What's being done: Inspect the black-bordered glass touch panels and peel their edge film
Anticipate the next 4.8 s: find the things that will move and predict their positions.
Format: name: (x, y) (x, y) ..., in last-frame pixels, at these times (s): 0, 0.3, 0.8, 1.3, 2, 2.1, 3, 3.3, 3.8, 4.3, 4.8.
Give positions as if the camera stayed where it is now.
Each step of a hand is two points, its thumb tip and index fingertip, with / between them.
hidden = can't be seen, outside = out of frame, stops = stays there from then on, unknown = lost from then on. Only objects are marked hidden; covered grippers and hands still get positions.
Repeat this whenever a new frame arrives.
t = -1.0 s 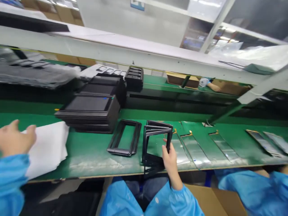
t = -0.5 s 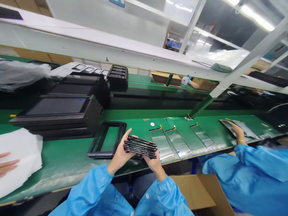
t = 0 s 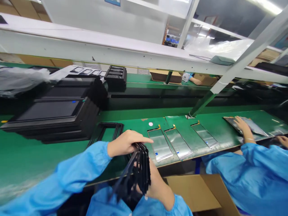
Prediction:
bunch of black plastic frames: (135, 171) (134, 145) (136, 140) (126, 134) stops
black-bordered glass touch panel: (160, 144) (160, 144) (160, 153) (170, 157) (184, 170) (176, 154) (151, 161) (149, 160) (141, 161) stops
black plastic frame: hidden hidden hidden (126, 142) (131, 139) (131, 142) (135, 165) (134, 164) (142, 165) (142, 162) (143, 161)
left hand: (142, 144)/(150, 144) (148, 153)/(147, 153) (133, 136)/(148, 134) (127, 125)/(126, 122) (128, 121)/(128, 118) (125, 124)/(125, 120) (126, 147)/(130, 138) (126, 150)/(129, 141) (127, 148)/(127, 138) stops

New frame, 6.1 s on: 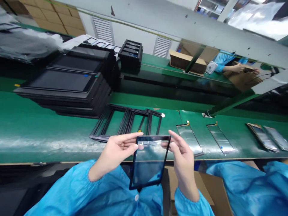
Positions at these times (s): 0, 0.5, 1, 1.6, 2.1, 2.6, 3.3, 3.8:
black-bordered glass touch panel: (150, 162) (149, 165) (141, 157) (144, 157) (143, 161) (145, 164) (154, 168) (155, 155)
black plastic frame: (150, 162) (149, 165) (141, 157) (144, 157) (143, 161) (144, 164) (154, 168) (155, 155)
left hand: (141, 145)/(143, 134) (136, 147)/(140, 137) (133, 143)/(134, 133) (129, 142)/(125, 133) (141, 147)/(148, 139) (148, 144)/(154, 141) (147, 157)/(154, 137) (140, 138)/(138, 130)
right hand: (170, 142)/(170, 132) (166, 143)/(163, 141) (167, 142)/(160, 146) (174, 142)/(168, 147) (166, 149)/(164, 146) (166, 145)/(157, 138) (156, 146)/(150, 153) (179, 148)/(177, 143)

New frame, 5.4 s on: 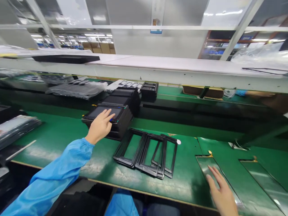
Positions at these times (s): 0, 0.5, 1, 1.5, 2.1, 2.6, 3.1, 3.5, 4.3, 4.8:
black-bordered glass touch panel: (217, 179) (216, 196) (224, 205) (183, 193) (179, 197) (174, 186) (171, 183) (169, 185) (168, 185) (171, 182)
black plastic frame: hidden (149, 151) (155, 151) (166, 174) (166, 169) (172, 190) (171, 189) (169, 191) (166, 189) (167, 186)
left hand: (110, 123)/(116, 116) (154, 134)/(153, 131) (155, 133)/(155, 130) (157, 153)/(160, 144) (156, 159)/(162, 152) (159, 161)/(160, 150) (159, 158)/(160, 148) (159, 163)/(161, 155) (161, 172)/(166, 161) (156, 165)/(151, 154)
right hand: (205, 172)/(205, 167) (205, 209)/(207, 195) (230, 210)/(239, 197) (190, 187)/(193, 171) (186, 189)/(189, 171) (183, 189)/(191, 173) (180, 186)/(188, 172) (187, 179)/(191, 164) (188, 178)/(180, 180) (200, 178)/(194, 184)

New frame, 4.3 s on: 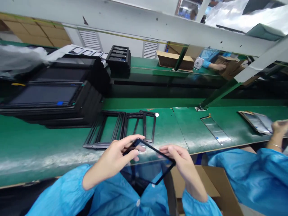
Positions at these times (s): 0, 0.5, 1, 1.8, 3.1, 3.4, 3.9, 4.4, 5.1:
black-bordered glass touch panel: (146, 162) (148, 158) (146, 165) (146, 167) (150, 161) (145, 125) (66, 70) (59, 75) (62, 75)
black-bordered glass touch panel: (216, 130) (216, 130) (216, 130) (216, 130) (216, 130) (216, 130) (216, 130) (215, 128) (188, 149)
black plastic frame: (146, 162) (148, 158) (146, 164) (146, 167) (150, 162) (144, 125) (66, 71) (59, 76) (62, 77)
left hand: (140, 149)/(145, 137) (134, 144)/(129, 134) (142, 149)/(148, 143) (144, 147)/(146, 141) (146, 145)/(153, 141) (126, 127)/(113, 106) (56, 76)/(66, 69) (86, 83)/(91, 80) (135, 111)/(135, 108)
right hand: (166, 146)/(159, 149) (176, 142)/(171, 148) (166, 150)/(163, 148) (169, 143)/(160, 153) (170, 149)/(168, 147) (169, 132)/(169, 127) (171, 129)/(171, 123) (209, 125)/(209, 125) (191, 161)/(189, 155)

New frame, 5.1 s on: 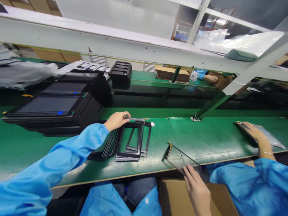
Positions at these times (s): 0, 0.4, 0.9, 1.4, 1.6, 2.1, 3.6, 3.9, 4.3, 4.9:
black-bordered glass touch panel: (181, 161) (161, 168) (149, 167) (145, 165) (145, 164) (146, 163) (140, 164) (140, 167) (140, 172) (136, 175)
black plastic frame: (131, 137) (138, 150) (141, 158) (147, 167) (148, 167) (149, 166) (141, 165) (140, 168) (141, 172) (137, 176)
left hand: (130, 121)/(131, 118) (132, 138)/(135, 130) (130, 145)/(133, 136) (131, 147)/(133, 136) (131, 147)/(134, 136) (133, 146)/(134, 135) (129, 151)/(126, 140) (130, 153)/(125, 143) (132, 155)/(136, 143) (142, 158)/(150, 154)
right hand: (186, 174)/(184, 168) (171, 163)/(174, 152) (158, 164)/(163, 151) (155, 166)/(162, 153) (156, 166)/(162, 154) (156, 165)/(162, 153) (171, 152)/(164, 158) (169, 152)/(164, 162) (163, 161)/(162, 157) (157, 159)/(151, 151)

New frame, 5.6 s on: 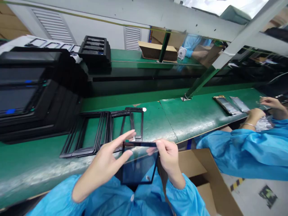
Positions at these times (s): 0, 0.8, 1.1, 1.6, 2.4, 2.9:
black-bordered glass touch panel: (140, 163) (137, 156) (140, 150) (79, 111) (39, 78) (15, 59)
black plastic frame: (140, 163) (137, 156) (140, 150) (81, 112) (40, 80) (16, 60)
left hand: (133, 151)/(136, 134) (126, 144)/(130, 133) (123, 141)/(128, 130) (23, 130)/(47, 115) unknown
right hand: (152, 140)/(145, 149) (154, 143)/(154, 140) (153, 138)/(154, 133) (117, 114)/(119, 101) (72, 98)/(81, 95) (60, 100)/(64, 106)

